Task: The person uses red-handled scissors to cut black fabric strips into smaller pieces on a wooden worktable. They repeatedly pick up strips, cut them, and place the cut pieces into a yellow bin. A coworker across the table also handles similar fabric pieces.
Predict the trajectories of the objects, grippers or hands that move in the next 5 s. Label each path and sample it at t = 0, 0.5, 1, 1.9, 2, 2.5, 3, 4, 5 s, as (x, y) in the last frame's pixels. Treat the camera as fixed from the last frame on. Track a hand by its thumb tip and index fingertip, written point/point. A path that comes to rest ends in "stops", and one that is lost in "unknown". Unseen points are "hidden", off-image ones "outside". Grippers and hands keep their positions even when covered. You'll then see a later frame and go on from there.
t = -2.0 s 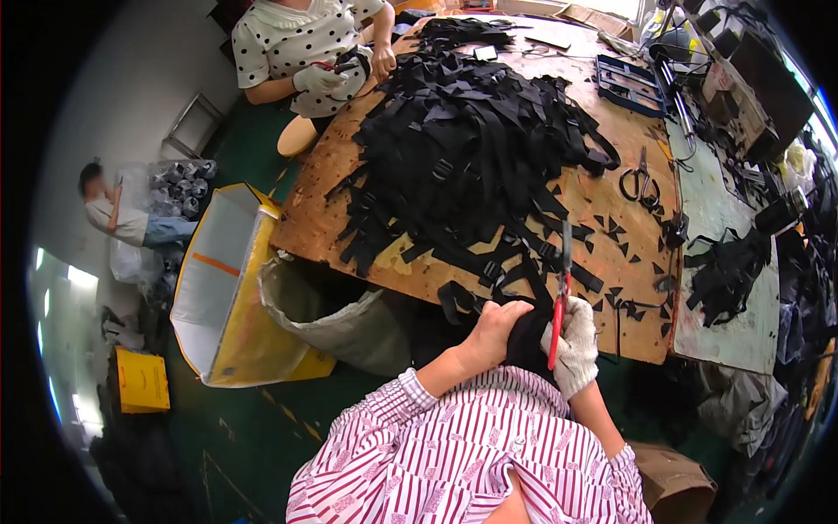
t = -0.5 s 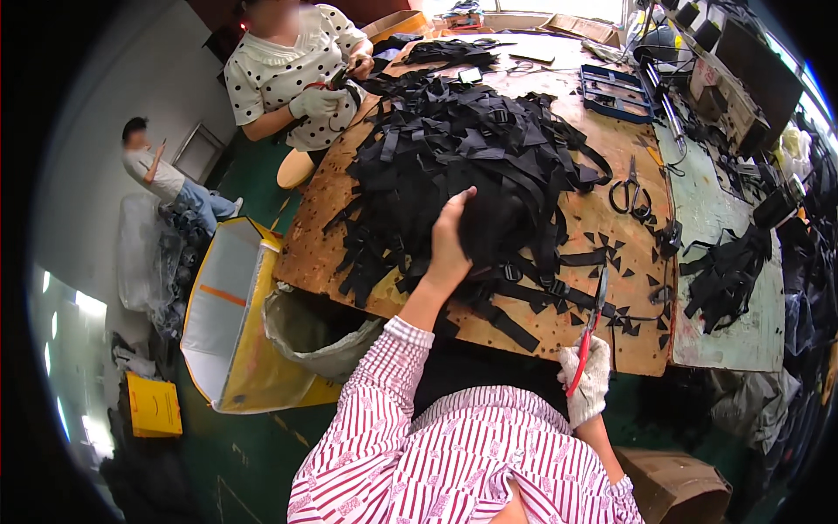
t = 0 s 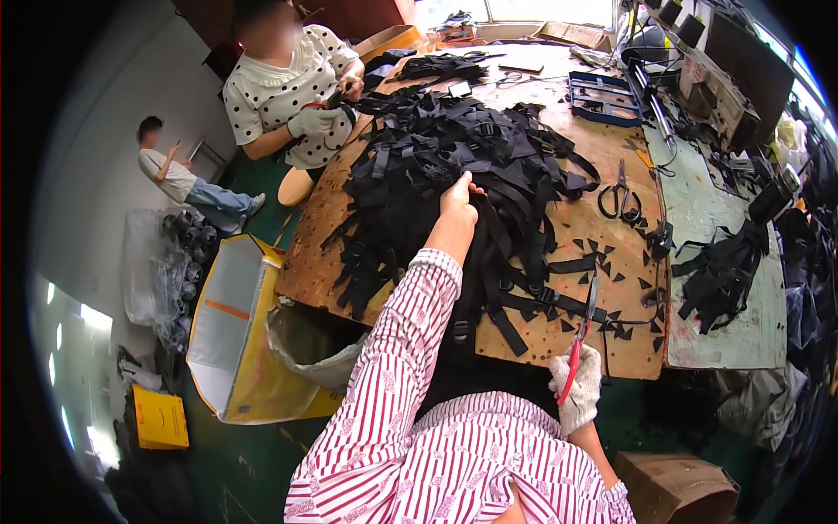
red-handled scissors: (581, 335) (583, 336) (588, 336) (598, 273) (595, 275) (583, 286) (559, 320) (531, 335) (554, 322)
thick bundle of black straps: (484, 242) (481, 239) (445, 221) (513, 293) (515, 295) (513, 300) (480, 290) (487, 302) (487, 307)
left hand: (467, 169)/(467, 178) (467, 164)/(464, 170) (426, 158)/(421, 170) (527, 301)/(527, 292) (532, 306)/(536, 295) (526, 310)/(525, 283) (490, 284)/(491, 274) (500, 304)/(499, 287) (498, 306)/(499, 281)
right hand: (556, 361)/(573, 350) (559, 360)/(574, 351) (562, 359)/(578, 351) (555, 305)/(585, 290) (550, 307)/(577, 292) (546, 312)/(575, 297) (536, 364)/(562, 339) (512, 376)/(537, 349) (536, 353)/(549, 341)

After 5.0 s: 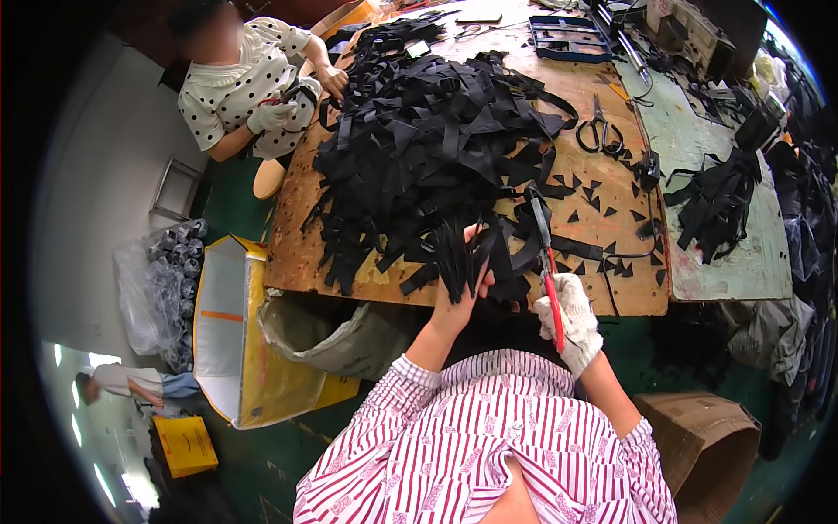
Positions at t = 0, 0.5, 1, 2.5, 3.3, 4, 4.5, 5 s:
red-handled scissors: (547, 266) (533, 287) (532, 284) (579, 268) (620, 290) (710, 321) (713, 330) (706, 333)
thick bundle of black straps: (474, 259) (470, 258) (475, 264) (476, 269) (372, 122) (586, 106) (728, 157) (714, 219)
left hand: (485, 257)/(482, 231) (472, 256)/(465, 228) (484, 266)/(489, 237) (464, 278)/(474, 249) (335, 21)/(344, 13) outside (762, 94)/(757, 113) (767, 191)/(756, 164)
right hand: (534, 301)/(546, 287) (527, 325)/(536, 308) (525, 321)/(532, 305) (575, 284)/(565, 286) (609, 310)/(605, 300) (699, 331)/(690, 322) (708, 334)/(699, 324) (700, 331)/(692, 335)

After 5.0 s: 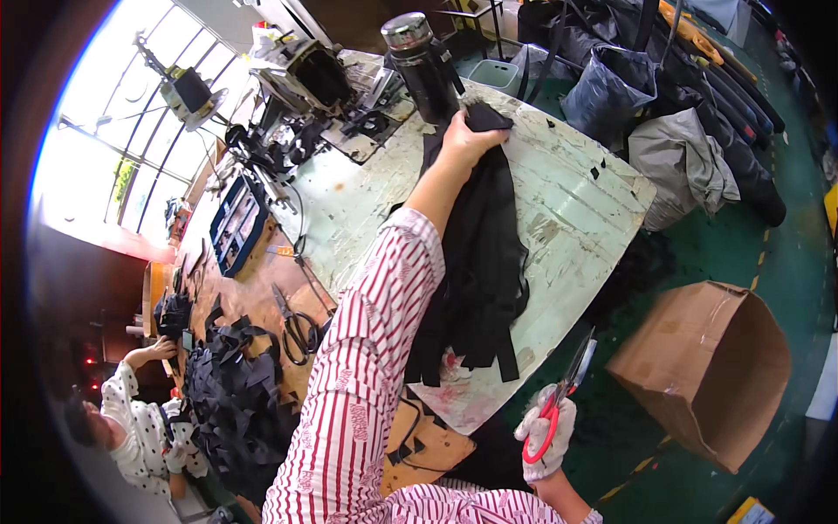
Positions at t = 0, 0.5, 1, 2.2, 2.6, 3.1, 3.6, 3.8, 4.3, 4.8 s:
red-handled scissors: (560, 393) (544, 398) (464, 428) (417, 461) (424, 450) (415, 478) (383, 498) (377, 499) (377, 499) (383, 496)
thick bundle of black straps: (479, 242) (443, 274) stops
small bunch of black straps with triangular ends: hidden hidden hidden (290, 358) (269, 347) (178, 490) (310, 495) (313, 493) (342, 498) (350, 492)
left hand: (507, 129)/(472, 110) (456, 239)/(450, 213) (279, 407)/(283, 402) (286, 359)/(284, 353) (296, 356)/(285, 345) (163, 494)/(162, 489) (294, 494)/(300, 489) (304, 494)/(309, 490) (336, 496)/(338, 495) (344, 493)/(347, 494)
right hand: (539, 417)/(547, 404) (526, 422)/(536, 393) (454, 451)/(458, 431) (417, 488)/(421, 470) (427, 472)/(426, 458) (420, 497)/(418, 485) outside/(403, 501) outside/(392, 499) outside/(385, 494) (398, 523)/(395, 496)

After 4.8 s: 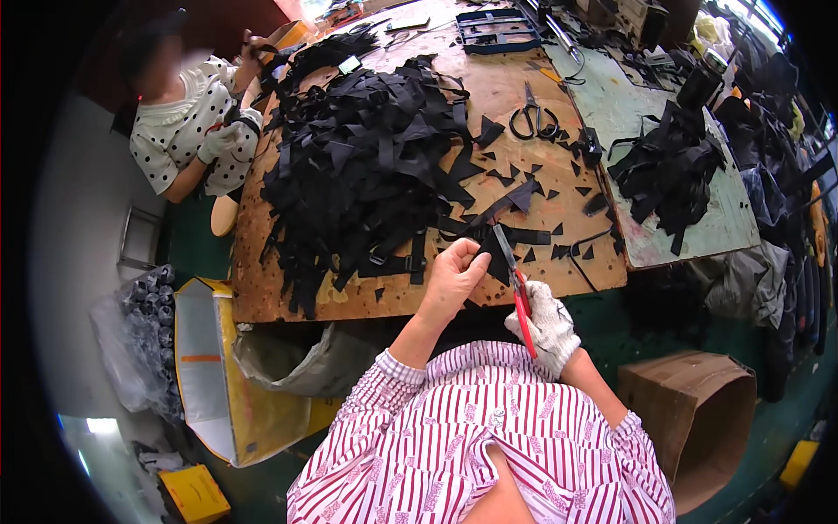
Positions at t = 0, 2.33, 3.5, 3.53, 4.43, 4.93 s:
red-handled scissors: (517, 283) (545, 273) (522, 275) (521, 275) (552, 267) (546, 271)
small bunch of black straps with triangular ends: (495, 257) (482, 228) (486, 247) (486, 247) (417, 227) (395, 216)
left hand: (488, 254)/(486, 259) (476, 217)/(479, 207) (482, 242)/(483, 236) (483, 245)/(484, 239) (402, 226)/(398, 212) (384, 166)/(386, 166)
right hand: (507, 322)/(524, 291) (533, 304)/(546, 290) (513, 316)/(532, 287) (513, 315)/(532, 285) (543, 293)/(548, 285) (538, 297)/(544, 286)

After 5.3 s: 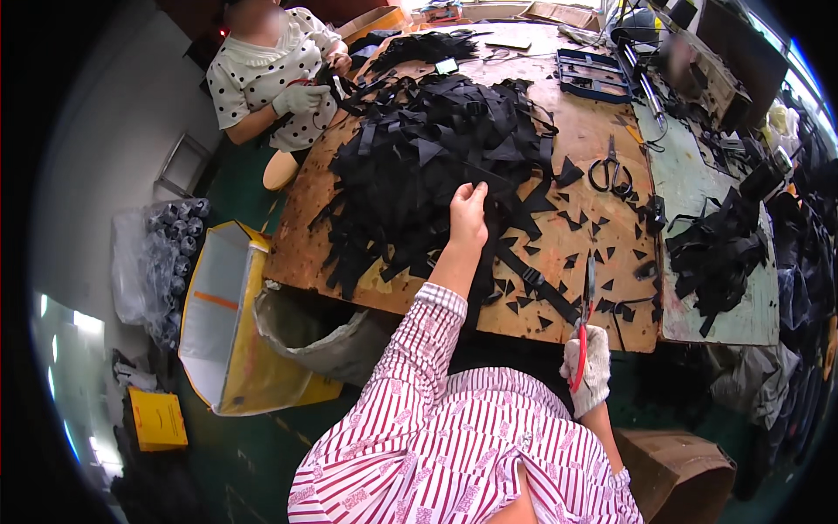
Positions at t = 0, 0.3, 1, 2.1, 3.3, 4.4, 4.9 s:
red-handled scissors: (584, 318) (576, 321) (576, 316) (549, 313) (580, 304) (598, 309) (590, 306)
small bunch of black straps with triangular ends: (488, 233) (502, 225) (503, 248) (526, 288) (522, 297) (532, 214) (552, 206)
left hand: (483, 180)/(480, 182) (491, 169)/(490, 170) (498, 238)/(506, 235) (517, 289)/(522, 287) (510, 296)/(518, 287) (535, 188)/(529, 179) (549, 202)/(548, 197)
right hand: (571, 342)/(578, 335) (560, 344)/(572, 336) (563, 342)/(572, 333) (534, 349)/(555, 320) (565, 319)/(564, 313) (585, 329)/(587, 325) (574, 331)/(581, 325)

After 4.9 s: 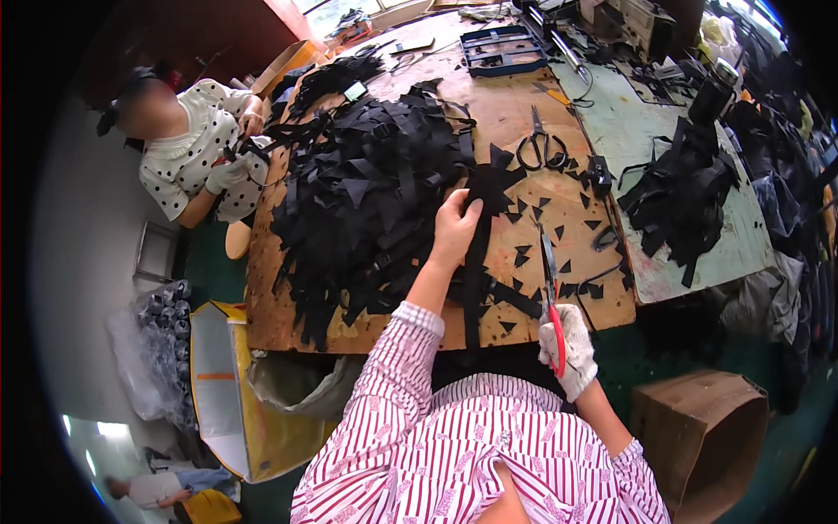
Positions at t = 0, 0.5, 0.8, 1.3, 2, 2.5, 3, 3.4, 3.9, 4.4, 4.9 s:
red-handled scissors: (551, 296) (534, 299) (533, 300) (549, 324) (524, 318) (527, 311) (546, 293) (552, 287) (559, 291) (557, 299) (535, 298)
small bunch of black straps with triangular ends: (486, 203) (489, 256) (495, 272) (503, 285) (484, 291) (492, 298) (513, 327) (513, 331) (517, 332) (486, 309) (509, 333)
left hand: (481, 201)/(480, 195) (479, 256)/(481, 251) (489, 273)/(493, 264) (496, 283)/(496, 265) (475, 291)/(477, 276) (482, 303)/(485, 290) (510, 331)/(514, 318) (506, 331)/(509, 319) (515, 338)/(521, 325) (476, 315)/(480, 290) (519, 361)/(522, 320)
right hand: (540, 327)/(548, 316) (523, 337)/(542, 311) (523, 336)/(541, 306) (535, 317)/(536, 310) (524, 324)/(517, 323) (533, 312)/(519, 316) (538, 321)/(547, 290) (540, 318)/(554, 288) (538, 306)/(552, 287) (529, 334)/(551, 309) (516, 342)/(536, 313)

